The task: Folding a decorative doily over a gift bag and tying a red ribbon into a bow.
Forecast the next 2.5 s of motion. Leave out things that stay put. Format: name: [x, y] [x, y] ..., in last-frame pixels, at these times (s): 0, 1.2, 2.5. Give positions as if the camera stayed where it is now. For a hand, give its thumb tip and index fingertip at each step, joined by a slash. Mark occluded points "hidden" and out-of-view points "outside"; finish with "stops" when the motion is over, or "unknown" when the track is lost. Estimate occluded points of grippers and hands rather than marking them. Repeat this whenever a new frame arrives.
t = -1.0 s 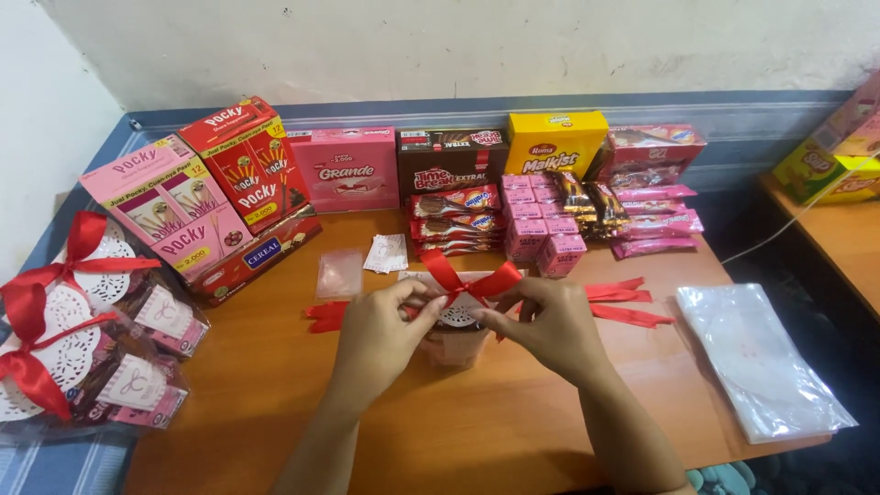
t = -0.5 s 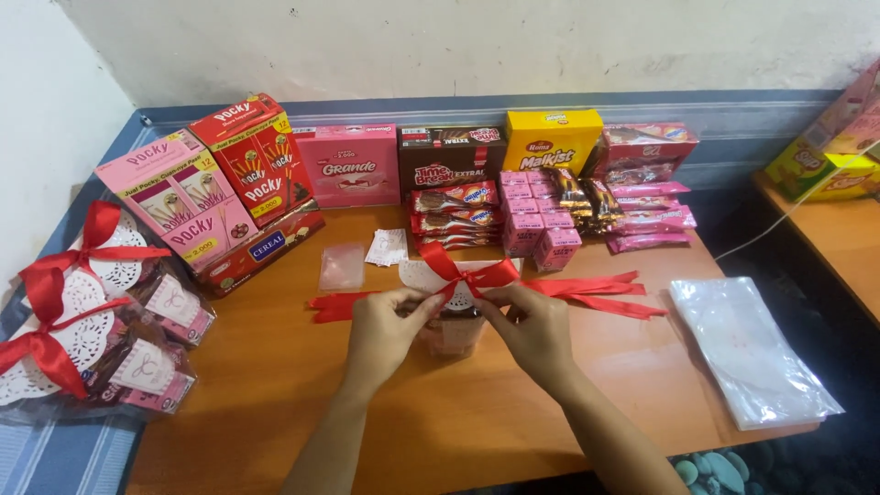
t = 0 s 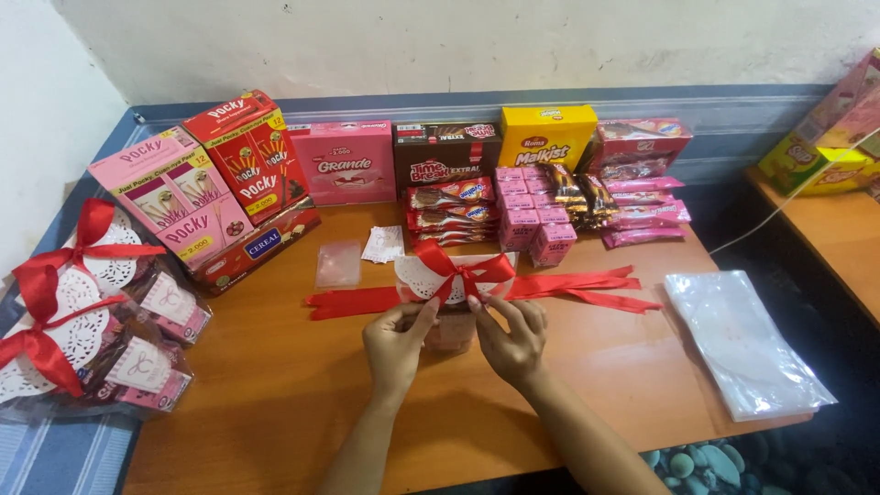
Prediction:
left hand: [436, 303]/[438, 309] [463, 338]/[433, 301] [462, 346]/[450, 319]
right hand: [479, 301]/[472, 305] [487, 312]/[498, 299] [495, 292]/[497, 286]

